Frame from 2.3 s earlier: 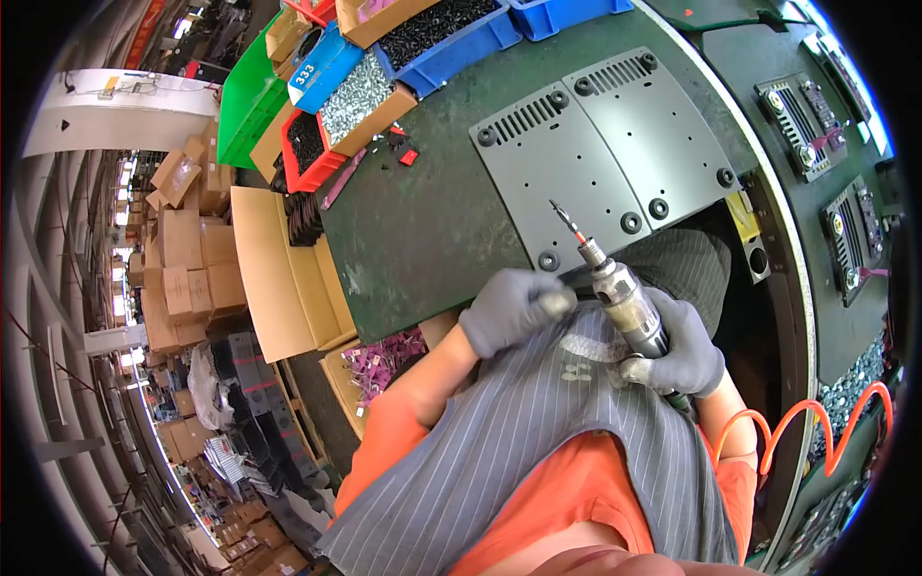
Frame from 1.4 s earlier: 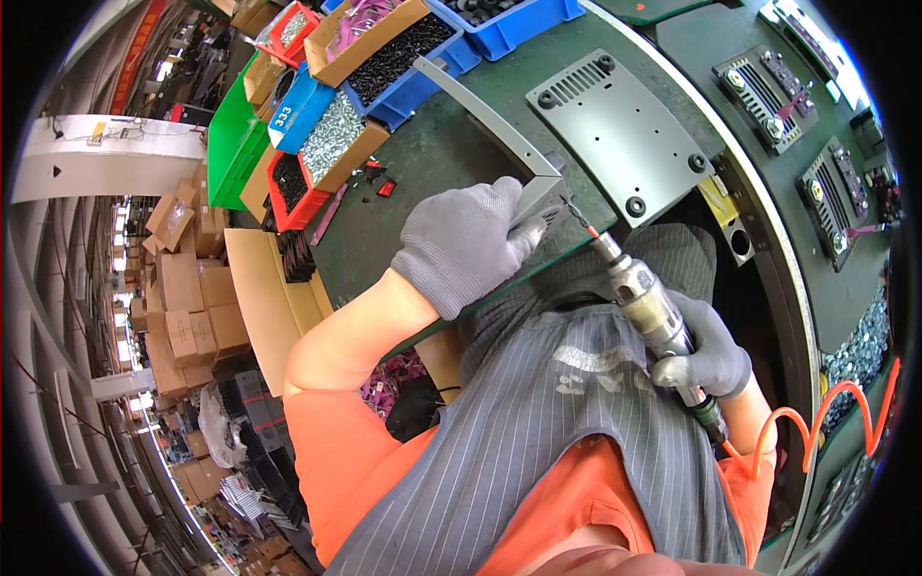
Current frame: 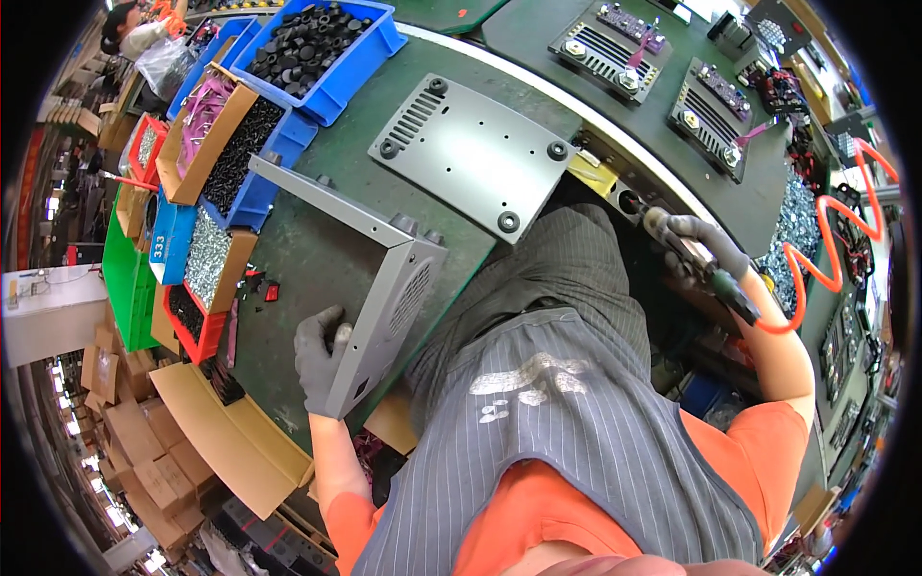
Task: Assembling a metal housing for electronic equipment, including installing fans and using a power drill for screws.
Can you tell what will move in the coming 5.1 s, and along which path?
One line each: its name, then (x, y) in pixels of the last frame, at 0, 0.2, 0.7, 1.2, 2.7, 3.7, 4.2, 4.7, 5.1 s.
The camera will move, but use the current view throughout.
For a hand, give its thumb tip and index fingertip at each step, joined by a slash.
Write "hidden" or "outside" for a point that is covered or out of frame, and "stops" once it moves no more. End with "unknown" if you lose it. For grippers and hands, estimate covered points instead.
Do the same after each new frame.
pneumatic screwdriver: (694, 261) (661, 213) (664, 183) stops
gray L-shaped metal housing: (377, 252) (384, 260) (394, 248) (383, 257) (386, 290) (386, 290) (386, 290) (401, 291) (341, 226)
gray L-shaped metal housing: (473, 156) (473, 156) (473, 156) (508, 197) (457, 139) (506, 135) (488, 182) (412, 150) (412, 150)
red rocker switch: (252, 276) (252, 276) (252, 276) (252, 276) (561, 106) (501, 106) (510, 106) (525, 107) (525, 107)
red rocker switch: (271, 291) (271, 291) (271, 291) (271, 291) (324, 165) hidden hidden hidden (419, 271)
left hand: (343, 331)/(334, 313) (344, 349)/(335, 329) (355, 371)/(336, 368) (409, 337)/(371, 302) (313, 151)/(348, 117) (507, 116)/(465, 112) outside/(483, 11) (379, 266)/(349, 234) (446, 306)/(376, 290)
right hand: (679, 219)/(666, 238) (675, 197)/(650, 215) (545, 233)/(533, 240) (645, 224)/(627, 163) (582, 128)/(597, 90) (530, 115)/(534, 66) (503, 177)/(486, 51) (485, 240)/(474, 192) (447, 252)/(456, 230)

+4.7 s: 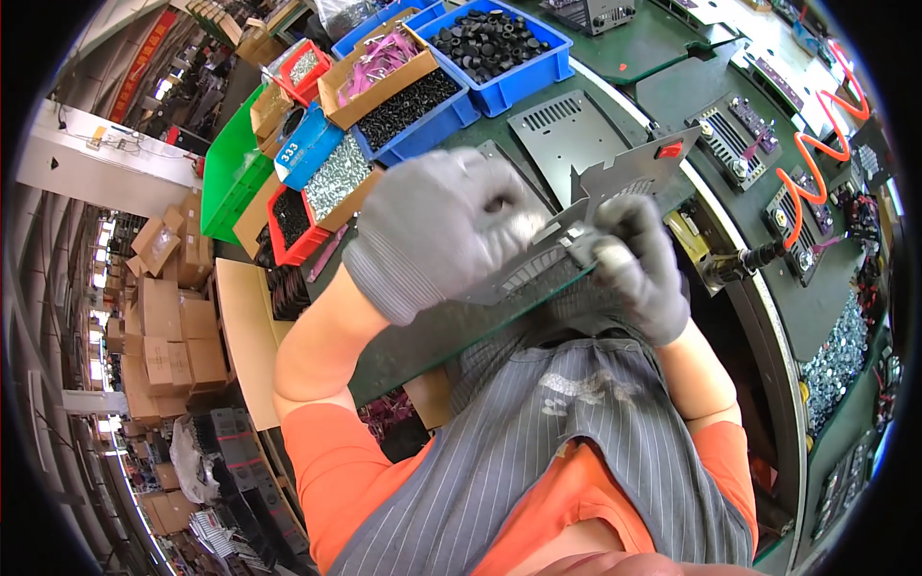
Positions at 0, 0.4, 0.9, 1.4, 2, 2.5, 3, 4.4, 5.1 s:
gray L-shaped metal housing: (530, 259) (481, 198) (473, 192) (471, 183) (505, 239) (505, 232) (497, 253) stops
gray L-shaped metal housing: (591, 158) (591, 158) (591, 158) (591, 158) (607, 166) (615, 159) (636, 144) (616, 177) (596, 191)
black cooling fan: hidden hidden hidden hidden hidden hidden hidden (294, 280) (595, 165)
black cooling fan: hidden hidden hidden hidden hidden hidden hidden (305, 303) (506, 229)
left hand: (542, 221)/(521, 193) (565, 281)/(513, 248) (565, 270)/(519, 247) (546, 254)/(508, 245) (515, 314)/(509, 289) (512, 306)/(502, 278) (352, 295)/(348, 309) (298, 298)/(310, 281) (472, 240)/(474, 225)
right hand: (612, 242)/(614, 205) (580, 241)/(588, 230) (578, 253)/(586, 228) (567, 243)/(585, 194) (698, 161)/(701, 155) (713, 135)/(710, 155) (733, 132)/(722, 151) (730, 161)/(716, 169) (685, 309)/(680, 306)

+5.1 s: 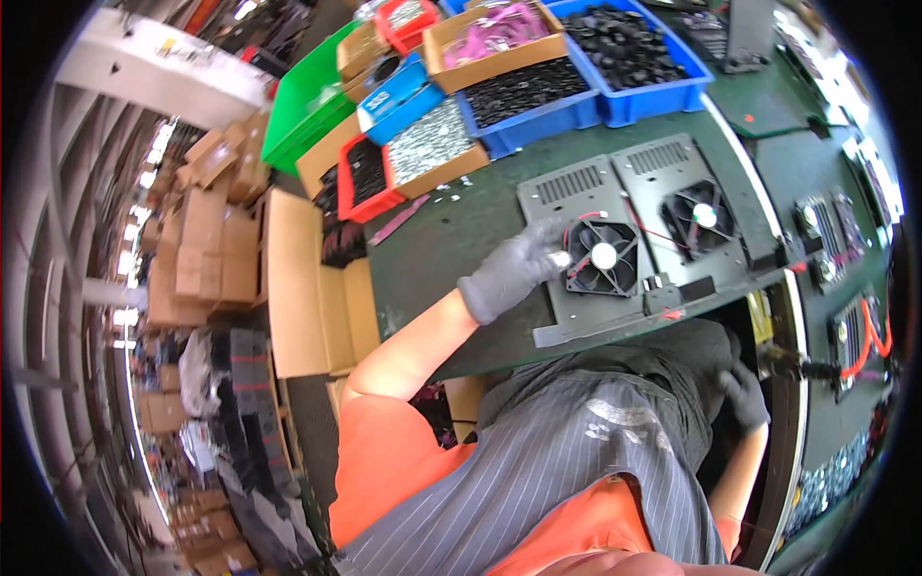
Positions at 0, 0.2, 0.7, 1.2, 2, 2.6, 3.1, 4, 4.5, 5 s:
pneumatic screwdriver: (795, 366) (795, 366) (785, 375) (793, 386) (726, 417) (724, 421) (743, 408) (781, 394) (797, 380) (800, 376)
left hand: (560, 252)/(562, 233) (450, 222)/(448, 204) (447, 225)/(445, 222) (532, 374)/(543, 377) (660, 308)/(674, 313) (684, 314)/(700, 314) (671, 294)/(710, 246) (688, 224)/(693, 223) (690, 223)/(687, 230) (687, 225)/(683, 230)
right hand: (730, 376)/(725, 370) (775, 397)/(768, 395) (786, 373)/(788, 346) (791, 407)/(780, 375) (697, 456)/(694, 401) (689, 470)/(696, 406) (723, 443)/(727, 399) (737, 443)/(736, 384) (752, 435)/(747, 368) (754, 433)/(749, 365)

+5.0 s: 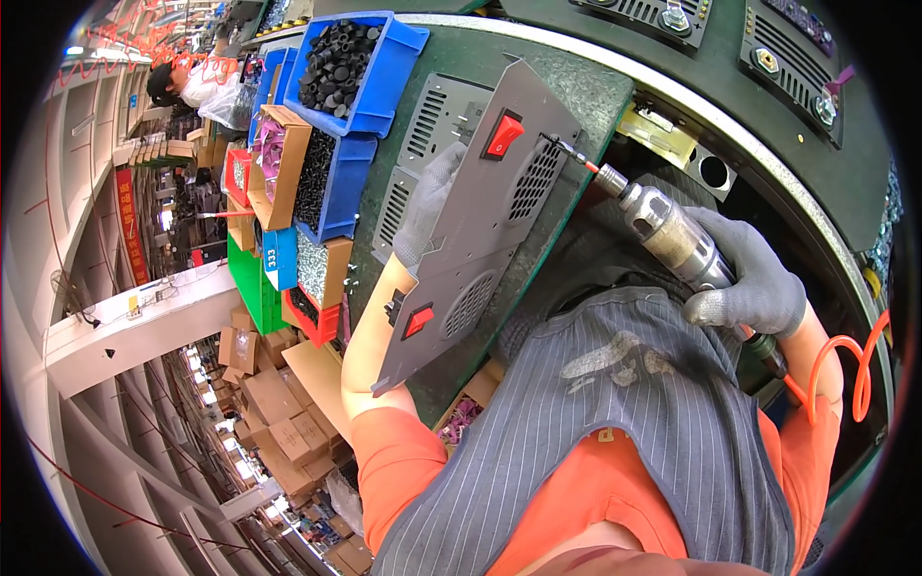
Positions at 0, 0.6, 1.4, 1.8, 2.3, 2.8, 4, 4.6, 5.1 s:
pneumatic screwdriver: (674, 238) (675, 236) (671, 231) (677, 236) (676, 208) (662, 248) (654, 248) (661, 251) (651, 282)
left hand: (480, 162)/(496, 158) (490, 154)/(504, 142) (496, 157)/(508, 141) (495, 169)/(504, 147) (510, 159)/(514, 132) (436, 149)/(444, 138) (322, 177)/(327, 175) (337, 271)/(342, 259) (518, 312)/(544, 292)
right hand: (696, 323)/(669, 221) (694, 316)/(669, 217) (691, 310)/(666, 211) (699, 307)/(665, 226) (696, 285)/(669, 204) (681, 301)/(666, 243) (658, 293)/(649, 236) (663, 292)/(652, 237) (655, 339)/(647, 270)

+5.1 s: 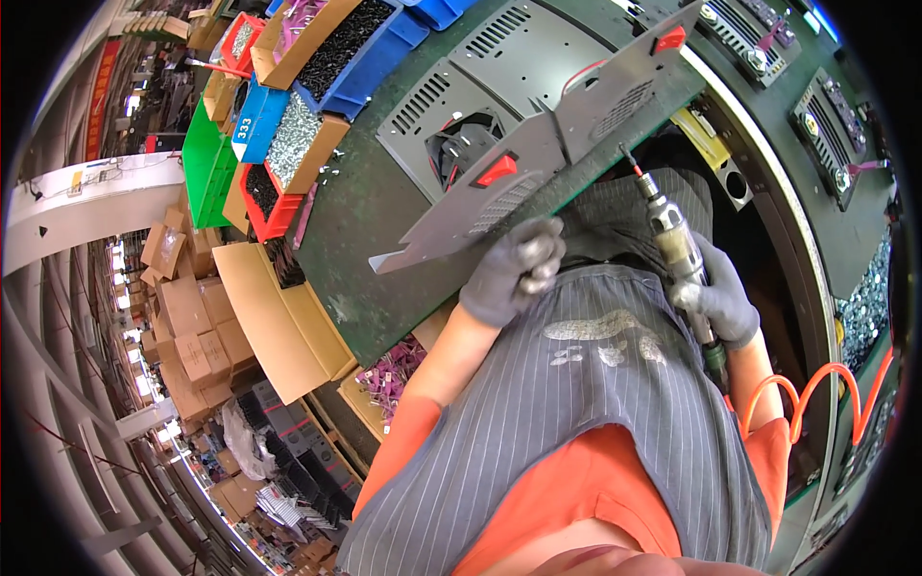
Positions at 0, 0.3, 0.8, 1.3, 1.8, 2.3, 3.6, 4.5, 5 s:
pneumatic screwdriver: (677, 248) (678, 293) (675, 298) (670, 280) (687, 264) (674, 245) (677, 287) (677, 295) (663, 298)
left hand: (537, 238)/(564, 228) (577, 182)/(605, 178) (601, 188)/(614, 195) (604, 225)/(614, 236) (557, 134)/(525, 93) (565, 142)/(543, 108) (558, 210)/(575, 192) (563, 184)/(589, 197) (578, 177)/(596, 202)
right hand: (679, 297)/(666, 241) (684, 359)/(666, 281) (679, 362)/(670, 283) (685, 342)/(658, 272) (705, 327)/(670, 244) (687, 312)/(661, 237) (684, 350)/(663, 270) (688, 358)/(663, 283) (676, 362)/(651, 291)

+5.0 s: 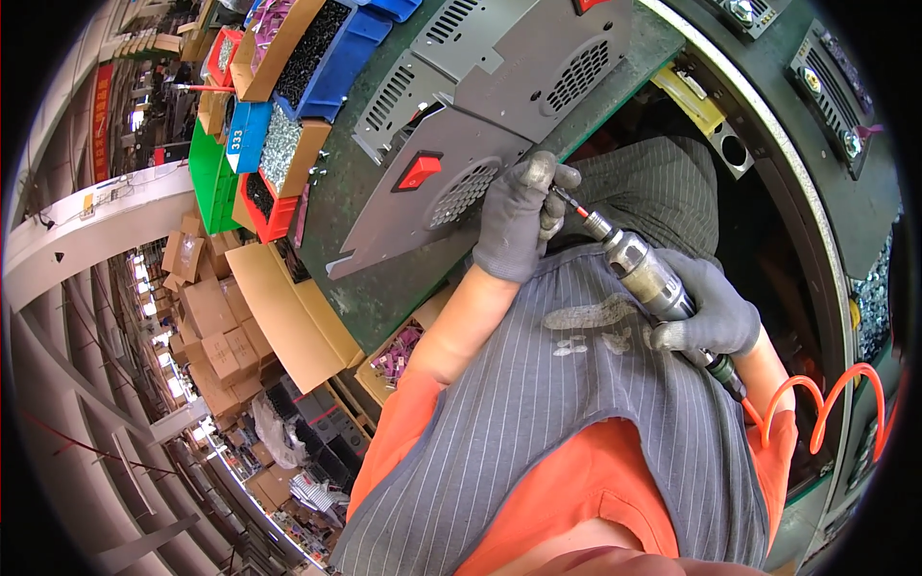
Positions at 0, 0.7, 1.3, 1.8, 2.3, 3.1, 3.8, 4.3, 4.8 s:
pneumatic screwdriver: (648, 279) (650, 228) (642, 214) (664, 244) (669, 281) (695, 189) (693, 151) (670, 192) (670, 190)
left hand: (544, 156)/(572, 179) (530, 285)/(565, 288) (548, 71)/(509, 77) (555, 216)/(580, 207) (551, 153)/(564, 188) (605, 242)/(595, 193) (567, 34)/(541, 24) (591, 242)/(597, 232) (584, 204)/(595, 196)
right hand: (659, 351)/(639, 271) (650, 285)/(641, 211) (639, 264)/(630, 195) (665, 315)/(657, 226) (669, 349)/(657, 258) (694, 254)/(689, 183) (699, 205)/(682, 149) (669, 236)/(660, 180) (672, 238)/(661, 181)

